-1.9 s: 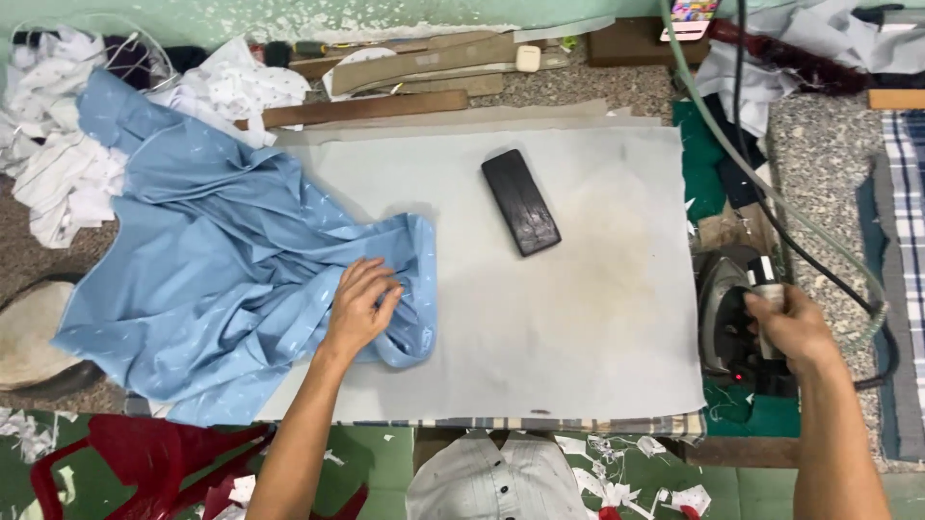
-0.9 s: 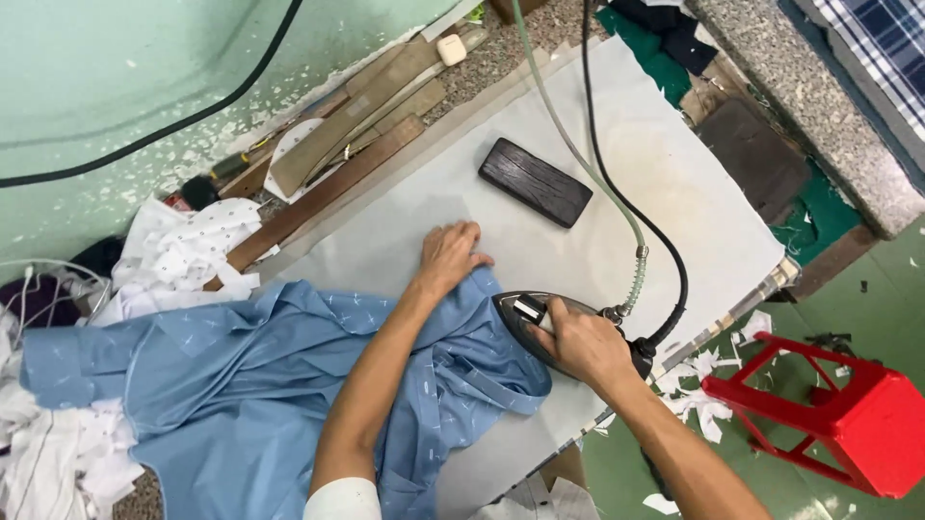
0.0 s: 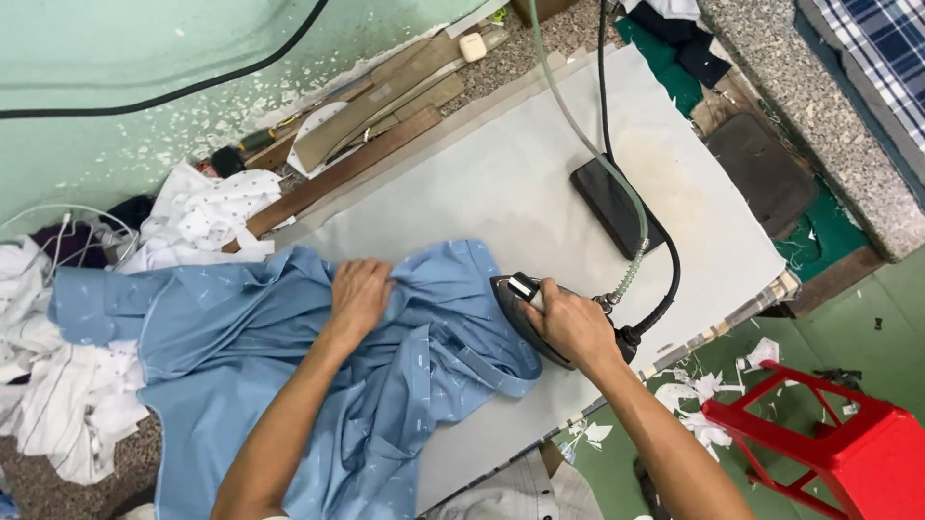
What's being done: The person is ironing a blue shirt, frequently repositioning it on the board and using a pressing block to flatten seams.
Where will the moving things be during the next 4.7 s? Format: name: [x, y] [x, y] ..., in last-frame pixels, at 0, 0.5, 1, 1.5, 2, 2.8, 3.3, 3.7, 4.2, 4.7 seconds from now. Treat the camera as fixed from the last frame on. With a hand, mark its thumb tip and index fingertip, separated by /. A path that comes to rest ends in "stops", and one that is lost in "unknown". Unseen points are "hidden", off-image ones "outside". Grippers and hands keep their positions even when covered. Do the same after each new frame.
steam iron: [546, 318] [549, 324] [544, 314] [515, 279] [514, 271] [539, 283] [535, 274] [524, 286] [532, 309] [520, 285]
dark wooden pressing block: [617, 207] [617, 207] [617, 207] [617, 207] [617, 207] [618, 206] [570, 195] [359, 293] [411, 460] [424, 444]
left hand: [391, 286]/[389, 275] [462, 395]/[432, 389] [484, 258]/[473, 239] [466, 277]/[446, 276] [427, 345]/[416, 344] [589, 226]/[604, 225] [539, 218]/[564, 179] [376, 324]/[356, 290] [414, 482]/[442, 437] [418, 457]/[462, 428]
right hand: [526, 310]/[545, 298] [527, 312]/[540, 290] [527, 310]/[536, 285] [502, 267]/[530, 266] [499, 242]/[526, 246] [504, 261]/[527, 263] [501, 258]/[527, 260] [502, 263]/[523, 257] [507, 279]/[532, 282] [498, 250]/[525, 256]

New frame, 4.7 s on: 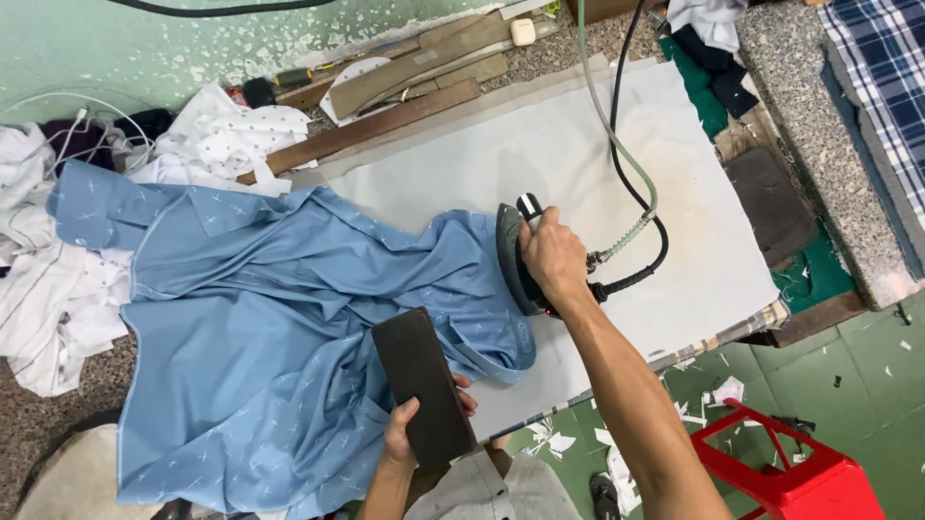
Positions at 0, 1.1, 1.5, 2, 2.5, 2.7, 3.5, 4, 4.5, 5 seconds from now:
steam iron: [535, 257] [538, 279] [540, 277] [540, 277] [633, 291] [702, 268] [789, 202] stops
dark wooden pressing block: [423, 387] [409, 404] [374, 420] [362, 419] [501, 307] [544, 275] [633, 268] [590, 261] [521, 254] [526, 244]
left hand: [416, 398]/[459, 381] [399, 416]/[438, 390] [365, 428]/[409, 401] [351, 432]/[397, 400] [507, 309]/[459, 278] [566, 281]/[521, 249] [597, 293]/[572, 268] [457, 356]/[447, 333] [474, 235]/[469, 204] [484, 236]/[476, 212]
right hand: [521, 219]/[544, 231] [526, 243]/[549, 254] [526, 244]/[551, 254] [526, 245]/[552, 254] [635, 284]/[650, 274] [720, 248]/[741, 242] [836, 216]/[840, 191] [549, 259]/[565, 225] [491, 254]/[505, 228] [495, 251]/[507, 223]

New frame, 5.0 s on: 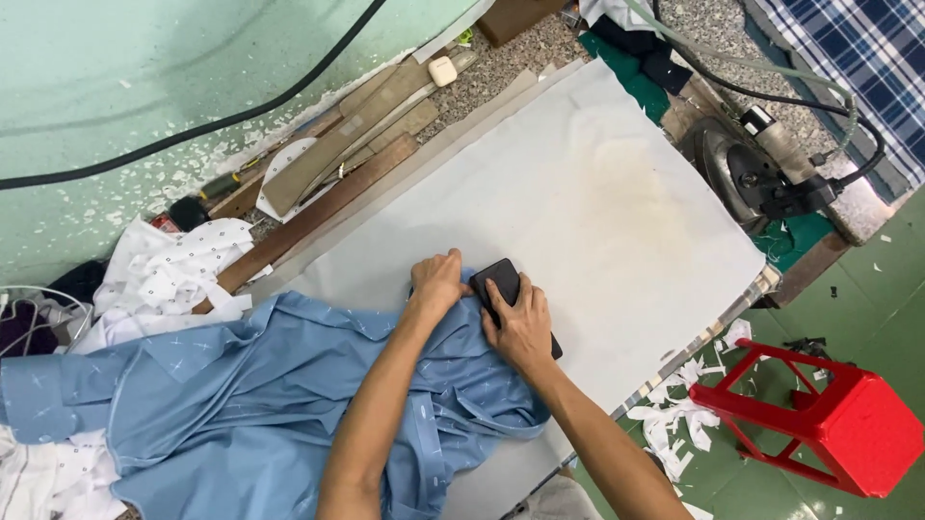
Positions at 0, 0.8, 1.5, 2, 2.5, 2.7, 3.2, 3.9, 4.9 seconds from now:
blue patterned shirt: [267, 419] [272, 425] [282, 444] [286, 440] [298, 443] [305, 444] [281, 438] [277, 439] [285, 443]
dark wooden pressing block: [516, 311] [516, 316] [565, 269] [614, 309] [555, 313] [535, 284] [569, 334] [572, 331] [534, 296]
left hand: [468, 291]/[453, 268] [471, 296]/[455, 271] [471, 299]/[455, 274] [474, 299]/[456, 274] [475, 293]/[459, 272] [464, 278]/[459, 269] [499, 323]/[464, 277] [497, 324]/[471, 276] [480, 286]/[482, 290]
right hand: [484, 310]/[488, 279] [486, 310]/[489, 281] [544, 290]/[512, 260] [572, 341]/[553, 289] [508, 307]/[523, 315] [489, 279]/[504, 284] [515, 327]/[529, 331] [518, 326]/[525, 326] [494, 287]/[510, 295]

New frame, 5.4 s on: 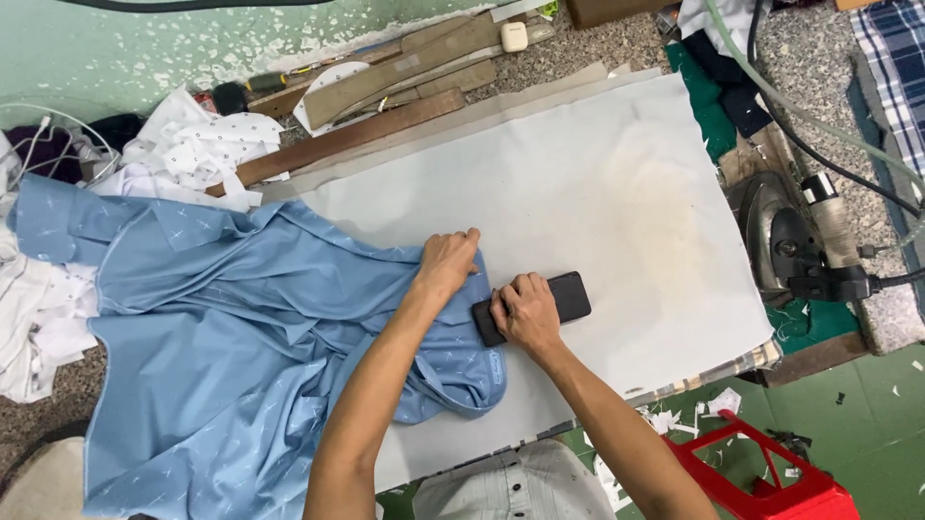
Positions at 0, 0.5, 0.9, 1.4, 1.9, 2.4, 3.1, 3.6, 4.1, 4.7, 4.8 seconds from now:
blue patterned shirt: [253, 339] [252, 330] [263, 343] [258, 376] [249, 396] [252, 393] [255, 397] [261, 394] [254, 385] [226, 383] [257, 368]
dark wooden pressing block: [532, 308] [524, 262] [526, 275] [597, 344] [642, 254] stops
left hand: [473, 269]/[470, 248] [471, 252]/[464, 244] [474, 252]/[467, 243] [434, 424]/[452, 415] [424, 417]/[428, 405] [457, 427]/[465, 414] [463, 407]/[469, 412] [456, 417]/[460, 393] [465, 385]/[467, 380] [358, 430]/[353, 418] [446, 385]/[439, 374]
right hand: [495, 291]/[507, 303] [487, 238]/[499, 249] [493, 255]/[504, 268] [590, 327]/[591, 330] [442, 415]/[439, 414] [474, 388]/[470, 391] [487, 377]/[496, 396] [485, 377]/[499, 400] [471, 388]/[476, 398] [415, 397]/[406, 395] [489, 358]/[491, 359]

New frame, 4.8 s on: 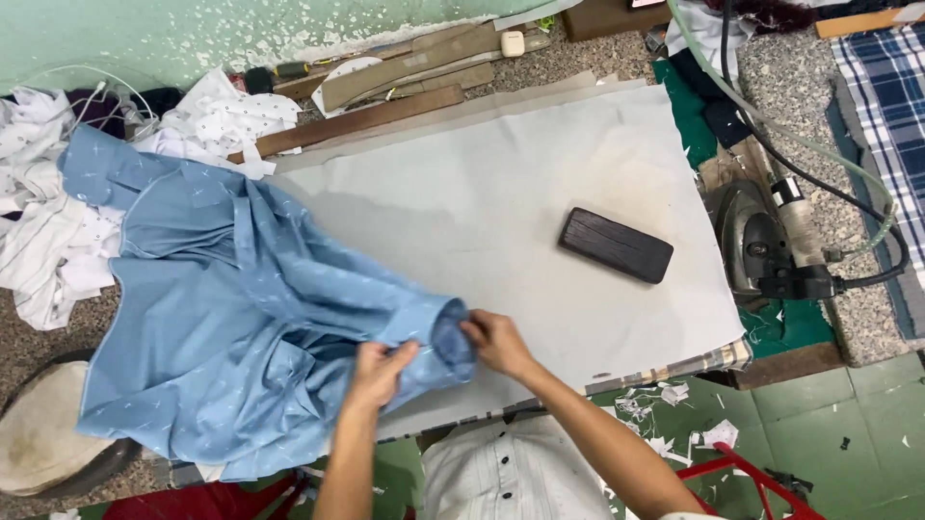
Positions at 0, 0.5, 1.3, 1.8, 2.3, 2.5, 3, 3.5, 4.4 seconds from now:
blue patterned shirt: [243, 303] [266, 298] [269, 299] [283, 305] [293, 302] [288, 304] [269, 309] [260, 314] [265, 327]
steam iron: [766, 243] [766, 243] [766, 243] [766, 243] [758, 237] [759, 238] [625, 326] [553, 338] [550, 335]
left hand: [416, 348]/[411, 337] [481, 315]/[474, 319] [471, 323]/[463, 322] [471, 319]/[462, 315] [457, 321]/[447, 318] [471, 313]/[459, 311] [480, 316]/[473, 314] [485, 320]/[480, 320] [483, 319]/[478, 321]
right hand: [457, 323]/[460, 326] [492, 328]/[490, 297] [506, 366]/[506, 352] [570, 330]/[572, 302] [773, 253]/[794, 240] [763, 213]/[781, 200] [617, 318]/[631, 286] [522, 332]/[543, 325] [523, 335]/[544, 322]

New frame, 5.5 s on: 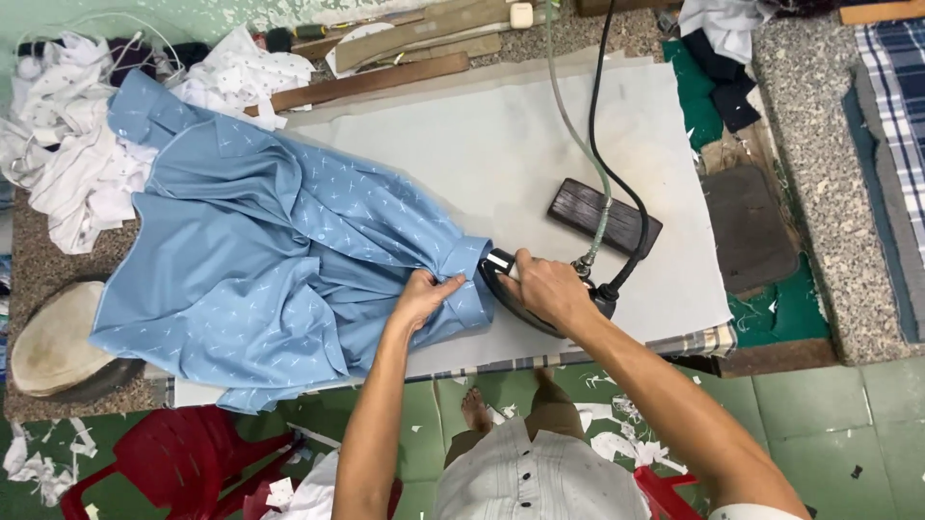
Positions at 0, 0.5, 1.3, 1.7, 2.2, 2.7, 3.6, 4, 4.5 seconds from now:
blue patterned shirt: [267, 248] [281, 251] [287, 248] [275, 251] [262, 248] [254, 237] [259, 240] [262, 249] [264, 249]
steam iron: [538, 292] [636, 326] [776, 233] stops
dark wooden pressing block: [604, 218] [604, 218] [604, 218] [611, 212] [531, 289] [525, 276] stops
left hand: [463, 280]/[458, 278] [447, 287]/[439, 288] [450, 293]/[440, 292] [454, 292]/[447, 289] [459, 288]/[456, 285] [457, 295]/[454, 287] [442, 289]/[437, 284] stops
right hand: [502, 282]/[524, 274] [618, 316]/[635, 304] [773, 264]/[810, 224] [583, 245]/[573, 199] [484, 309]/[483, 277] [486, 268]/[488, 263] [493, 331]/[487, 306] [482, 320]/[486, 323] [481, 327]/[482, 320]

